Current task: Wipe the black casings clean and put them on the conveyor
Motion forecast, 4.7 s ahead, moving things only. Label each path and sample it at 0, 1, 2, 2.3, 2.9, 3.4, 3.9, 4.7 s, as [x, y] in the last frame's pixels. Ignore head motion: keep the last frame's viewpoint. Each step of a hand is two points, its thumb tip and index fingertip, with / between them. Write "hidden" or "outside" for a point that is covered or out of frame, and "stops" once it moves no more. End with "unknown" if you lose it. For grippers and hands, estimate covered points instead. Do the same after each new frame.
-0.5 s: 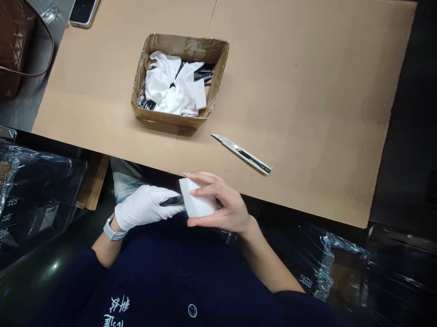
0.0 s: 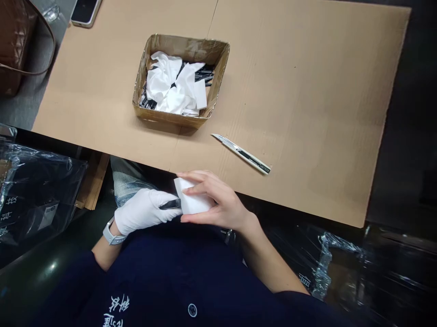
black ribbed casing: [173, 204] [173, 214] [165, 207] [155, 192] [160, 197] [167, 194] [167, 202] [168, 210]
white sponge block: [194, 197] [187, 202] [186, 197] [211, 182] [193, 190] [209, 174] [197, 182] [197, 192]
left hand: [182, 209]/[170, 214] [180, 218]/[174, 223] [178, 211]/[167, 211] [155, 197]/[153, 195] [170, 200]/[157, 206] [168, 202]/[157, 209] [174, 209]/[174, 203] [180, 215]/[173, 220]
right hand: [181, 218]/[187, 194] [175, 222]/[177, 204] [178, 222]/[183, 193] [197, 203]/[206, 176] [175, 224]/[186, 189] [186, 196]/[202, 172] [179, 206]/[192, 189] [181, 207]/[188, 203]

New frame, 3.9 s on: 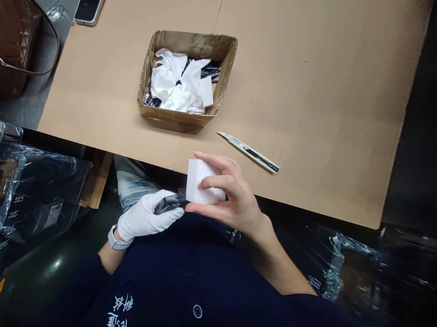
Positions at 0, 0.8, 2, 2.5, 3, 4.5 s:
black ribbed casing: [173, 202] [174, 210] [174, 208] [178, 199] [176, 199] [153, 174]
white sponge block: [205, 182] [204, 192] [203, 190] [237, 174] [216, 180] [236, 173]
left hand: [180, 209]/[180, 203] [187, 215]/[179, 220] [190, 210]/[181, 218] [182, 206]/[173, 209] [185, 207]/[181, 209] [138, 159]/[148, 161]
right hand: [186, 207]/[200, 189] [188, 208]/[195, 203] [182, 206]/[189, 200] [223, 192]/[236, 177] [193, 202]/[204, 183] [229, 189]/[241, 171]

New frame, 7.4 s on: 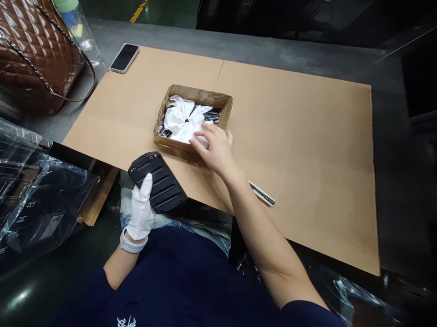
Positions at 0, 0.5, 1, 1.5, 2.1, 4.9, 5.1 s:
black ribbed casing: hidden [164, 188] [165, 193] [176, 196] [190, 198] hidden [193, 191]
white sponge block: [201, 141] [207, 118] stops
white wiping cloth: [192, 123] [192, 125] [195, 97] [255, 82] [267, 168] [218, 175] [203, 174]
right hand: [191, 138]/[193, 136] [190, 123]/[195, 125] [208, 83]/[201, 83] [282, 55]/[256, 51] [290, 137]/[277, 133] [177, 187]/[169, 177] [199, 169]/[187, 158]

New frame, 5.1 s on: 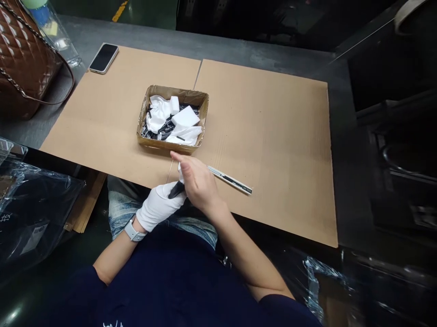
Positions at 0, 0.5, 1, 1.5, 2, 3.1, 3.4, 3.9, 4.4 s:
black ribbed casing: [177, 189] [173, 208] [169, 227] [187, 220] [176, 202] [171, 195] [169, 194] [187, 200] [186, 203]
white wiping cloth: [181, 173] [198, 190] [200, 194] [199, 202] [195, 212] [195, 186] [185, 195] [200, 215] [206, 214]
right hand: [176, 169]/[166, 158] [150, 211]/[148, 193] [159, 207]/[155, 207] [222, 200]/[188, 191] [202, 201]/[182, 198] [194, 177]/[198, 155] [185, 186]/[178, 168] [185, 213]/[199, 184] [211, 205]/[186, 182]

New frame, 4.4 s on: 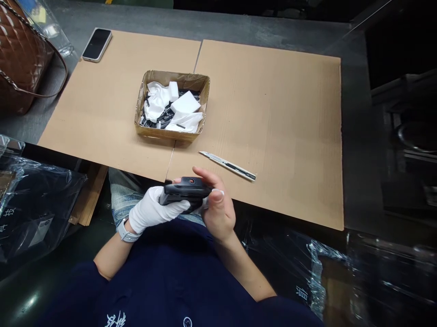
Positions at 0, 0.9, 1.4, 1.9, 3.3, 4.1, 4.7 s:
black ribbed casing: [186, 192] [171, 196] [174, 200] [172, 198] [159, 176] [133, 173] [142, 173]
white wiping cloth: [207, 200] [188, 191] [189, 195] [186, 193] [181, 170] stops
left hand: [190, 202]/[190, 199] [181, 204]/[178, 201] [182, 208]/[173, 207] [181, 206]/[180, 202] [159, 168]/[161, 168] [119, 162]/[132, 167] [139, 166]/[145, 165]
right hand: [212, 191]/[186, 170] [192, 189]/[175, 175] [192, 193]/[184, 195] [189, 190]/[184, 196] [181, 174]/[177, 175] stops

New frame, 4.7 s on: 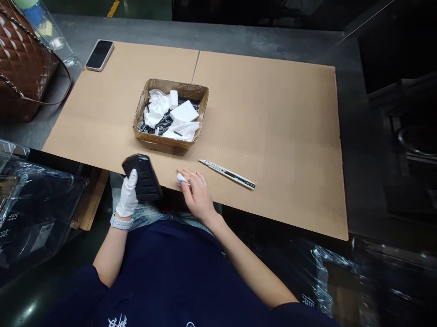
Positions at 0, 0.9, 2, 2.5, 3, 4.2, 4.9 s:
black ribbed casing: [143, 178] [177, 203] hidden [180, 197] [161, 173] [157, 186] [166, 190]
white wiping cloth: [182, 178] [202, 202] [208, 195] [208, 187] [194, 187] [182, 187] [182, 191]
left hand: [140, 171]/[146, 170] [181, 204]/[184, 193] [183, 206]/[182, 206] [183, 199]/[184, 194] [151, 168]/[154, 158] [143, 167]/[170, 171] [146, 172]/[172, 174]
right hand: [182, 182]/[178, 183] [201, 204]/[188, 208] [165, 191]/[160, 190] [208, 185]/[173, 180] [201, 177]/[189, 169] [191, 166]/[176, 161] [180, 183]/[178, 163]

